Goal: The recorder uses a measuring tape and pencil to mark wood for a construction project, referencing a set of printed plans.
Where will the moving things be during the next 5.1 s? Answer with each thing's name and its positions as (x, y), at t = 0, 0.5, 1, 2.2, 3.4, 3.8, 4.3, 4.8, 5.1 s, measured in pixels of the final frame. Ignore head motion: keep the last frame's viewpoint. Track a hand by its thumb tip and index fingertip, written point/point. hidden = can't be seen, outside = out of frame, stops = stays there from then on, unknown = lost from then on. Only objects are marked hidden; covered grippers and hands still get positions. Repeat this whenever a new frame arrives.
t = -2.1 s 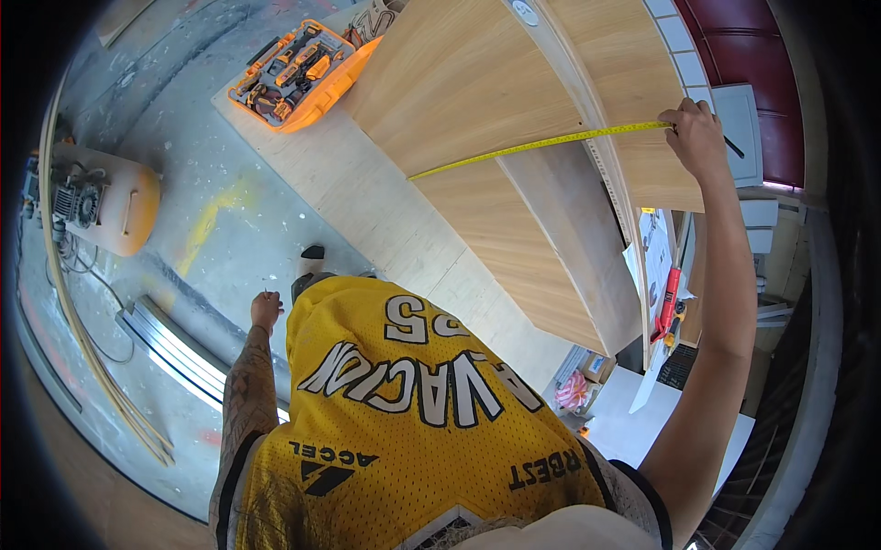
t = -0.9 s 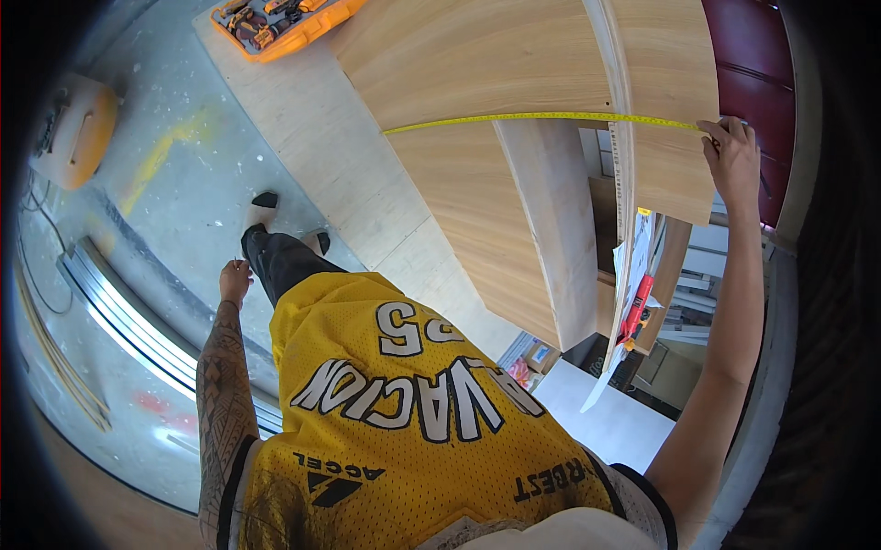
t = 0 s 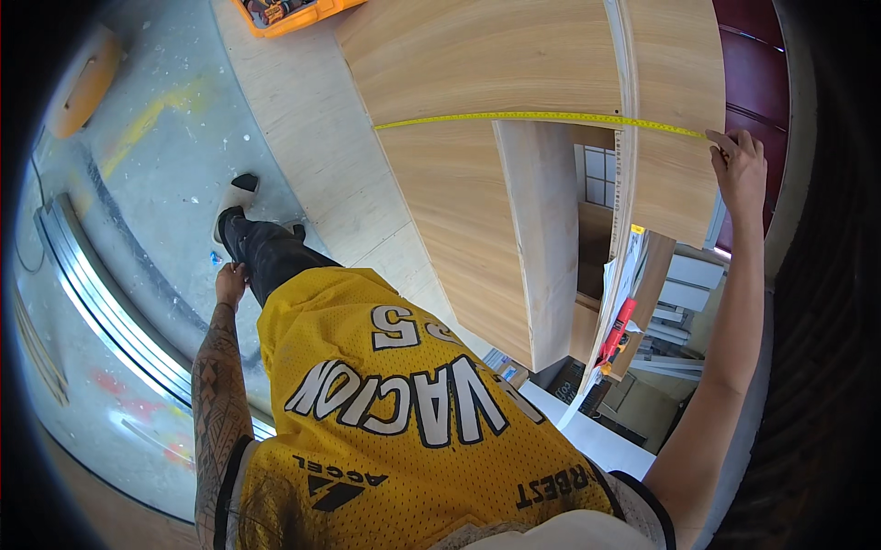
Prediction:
yellow tape measure with orange and black case: (721, 144) (720, 145) (722, 144) (657, 294) (762, 37) (752, 8) (756, 17) (757, 54) (748, 70)
left hand: (242, 259)/(244, 263) (244, 256)/(246, 262) (240, 255)/(242, 257) (676, 249)/(655, 229) unknown
right hand: (719, 145)/(716, 127) (719, 146)/(713, 128) (720, 147)/(716, 128) (668, 286)/(651, 275) (761, 34)/(757, 27) (752, 4)/(748, 2) (752, 7)/(748, 6) (756, 49)/(754, 47) (746, 66)/(745, 63)

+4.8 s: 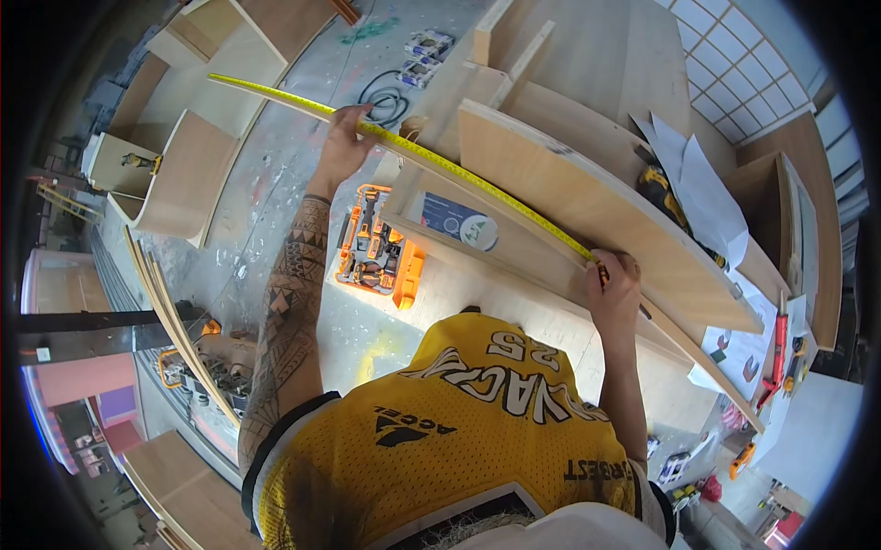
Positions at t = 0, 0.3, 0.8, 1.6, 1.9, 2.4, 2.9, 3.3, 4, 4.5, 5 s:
yellow tape measure with orange and black case: (602, 269) (613, 279) (616, 291) (620, 290) (615, 283) (578, 262) (584, 270) stops
short yellow pencil: hidden hidden (396, 135) (377, 159) (374, 146) (348, 116) (391, 145) stops
left hand: (365, 125)/(365, 102) (394, 158)/(410, 140) (396, 148)/(407, 122) (353, 147)/(382, 141) (385, 133)/(394, 126) (360, 117)/(362, 112) (401, 152)/(401, 147) stops
right hand: (599, 263)/(601, 249) (610, 276)/(611, 265) (614, 284)/(617, 276) (618, 281)/(620, 277) (609, 273)/(612, 268) (573, 253)/(580, 248) (580, 260)/(587, 258) stops

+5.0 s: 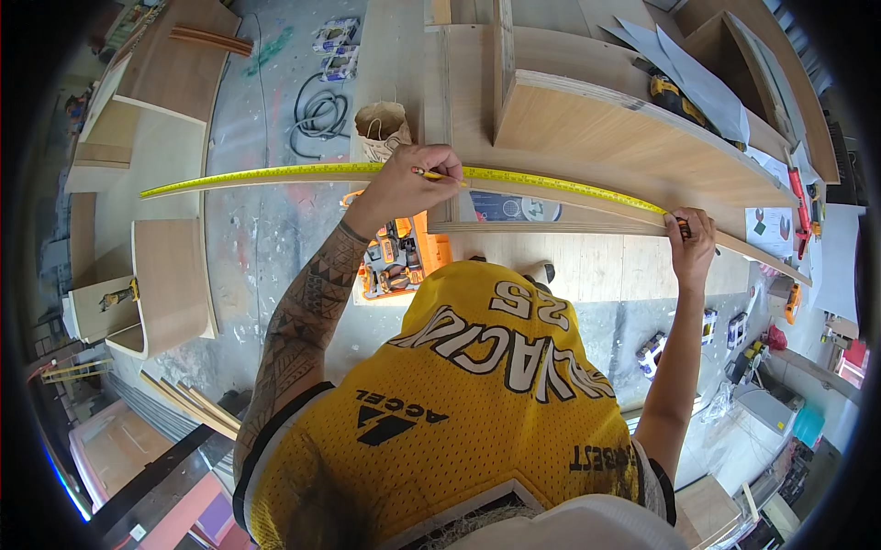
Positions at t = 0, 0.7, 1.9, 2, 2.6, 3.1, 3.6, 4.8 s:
yellow tape measure with orange and black case: (681, 225) (657, 249) (752, 303) (766, 309) (784, 295) (781, 278) (769, 256) (755, 241)
short yellow pencil: (436, 176) hidden hidden hidden hidden hidden hidden (762, 245)
left hand: (455, 178)/(451, 171) (306, 172)/(294, 173) (812, 232)/(803, 223) (810, 268)/(804, 259) (790, 316)/(793, 291) (769, 282)/(774, 265) (780, 270)/(784, 253) (766, 252)/(764, 236)
right hand: (672, 214)/(679, 211) (642, 239)/(641, 236) (759, 293)/(750, 282) (776, 292)/(770, 287) (799, 300)/(797, 293) (821, 290)/(818, 287) (816, 269)/(812, 270) (740, 258)/(755, 237)

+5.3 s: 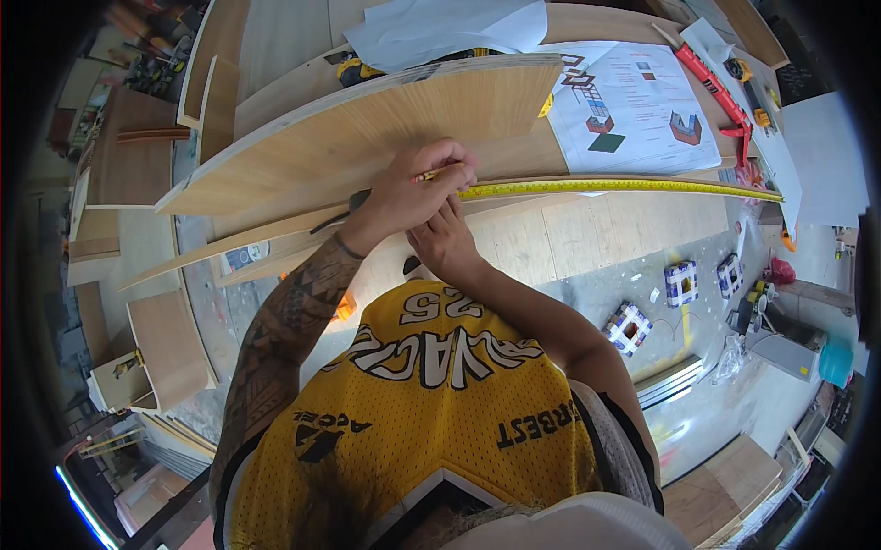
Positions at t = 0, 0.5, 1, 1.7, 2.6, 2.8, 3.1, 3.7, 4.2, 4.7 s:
yellow tape measure with orange and black case: (362, 202) (358, 203) (361, 201) (365, 197) (356, 196) (354, 197) (356, 197) (361, 188) (382, 197) (400, 257)
short yellow pencil: (432, 175) (452, 171) (417, 175) (462, 178) (452, 172) (450, 170) (452, 169) (458, 163) (373, 213) hidden
left hand: (464, 164)/(472, 157) (475, 174)/(470, 169) (443, 174)/(438, 171) (482, 184)/(477, 180) (474, 179)/(470, 176) (475, 177)/(470, 174) (477, 176)/(471, 172) (485, 169)/(479, 165) (402, 206)/(403, 180) (404, 280)/(417, 246)
right hand: (413, 227)/(404, 205) (419, 228)/(407, 207) (406, 226)/(400, 206) (414, 228)/(412, 217) (409, 234)/(400, 212) (409, 234)/(399, 210) (413, 231)/(402, 209) (418, 223)/(408, 201) (416, 219)/(414, 192) (608, 230)/(603, 211)

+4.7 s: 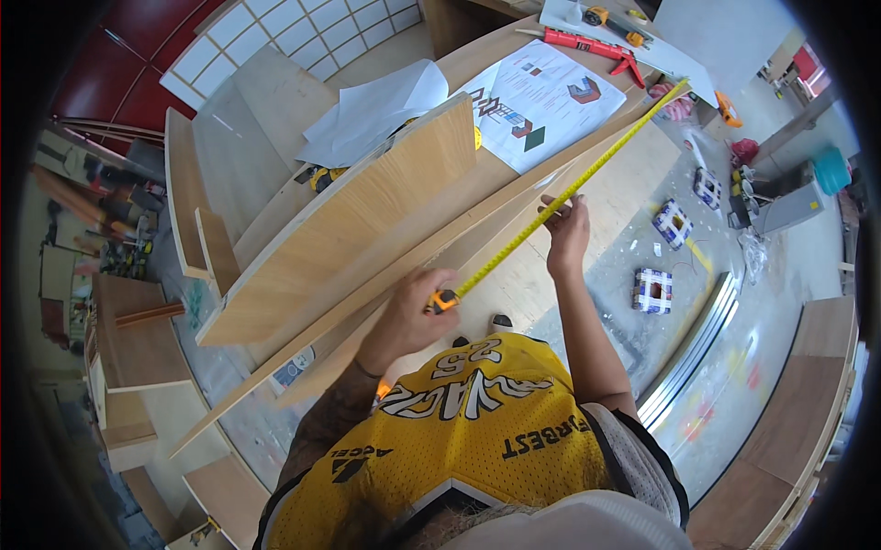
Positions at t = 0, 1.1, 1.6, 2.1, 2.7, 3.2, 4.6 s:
yellow tape measure with orange and black case: (440, 301) (589, 165) (554, 150) (551, 143) (497, 122) (497, 122) hidden
short yellow pencil: hidden hidden (570, 135) (540, 112) hidden hidden (465, 173)
stapled set of printed plans: (534, 103) (534, 103) (535, 101) (588, 52) (625, 58) (443, 136) (500, 190)
left hand: (454, 302)/(452, 272) (620, 143)/(609, 139) (587, 129)/(571, 110) (567, 127)/(555, 103) (538, 55)/(541, 69) (337, 104)/(328, 99) (470, 186)/(475, 173)
right hand: (577, 196)/(568, 189) (642, 92)/(637, 93) (623, 77)/(637, 70) (670, 32)/(667, 25) (707, 53)/(706, 44) (572, 132)/(564, 124) (581, 188)/(568, 174)

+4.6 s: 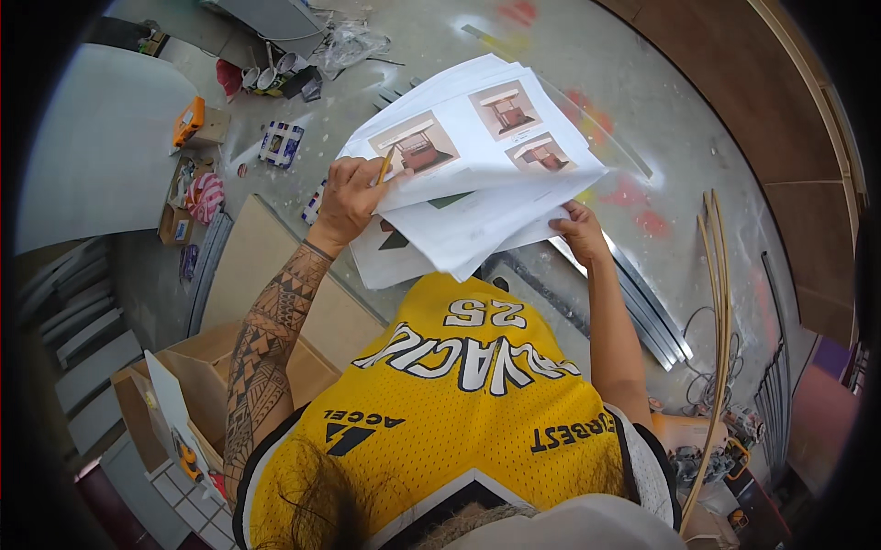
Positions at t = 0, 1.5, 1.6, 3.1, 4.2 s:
stapled set of printed plans: (468, 165) (450, 188) (449, 188) (498, 173) (485, 206)
left hand: (384, 185)/(397, 170) (342, 177)/(359, 175) (350, 188)/(367, 186) (369, 168)/(407, 170) (381, 157)/(391, 161)
right hand: (550, 220)/(547, 192) (555, 205)/(555, 195) (553, 203)/(552, 193) (588, 183)/(588, 181) (595, 181)/(589, 181)

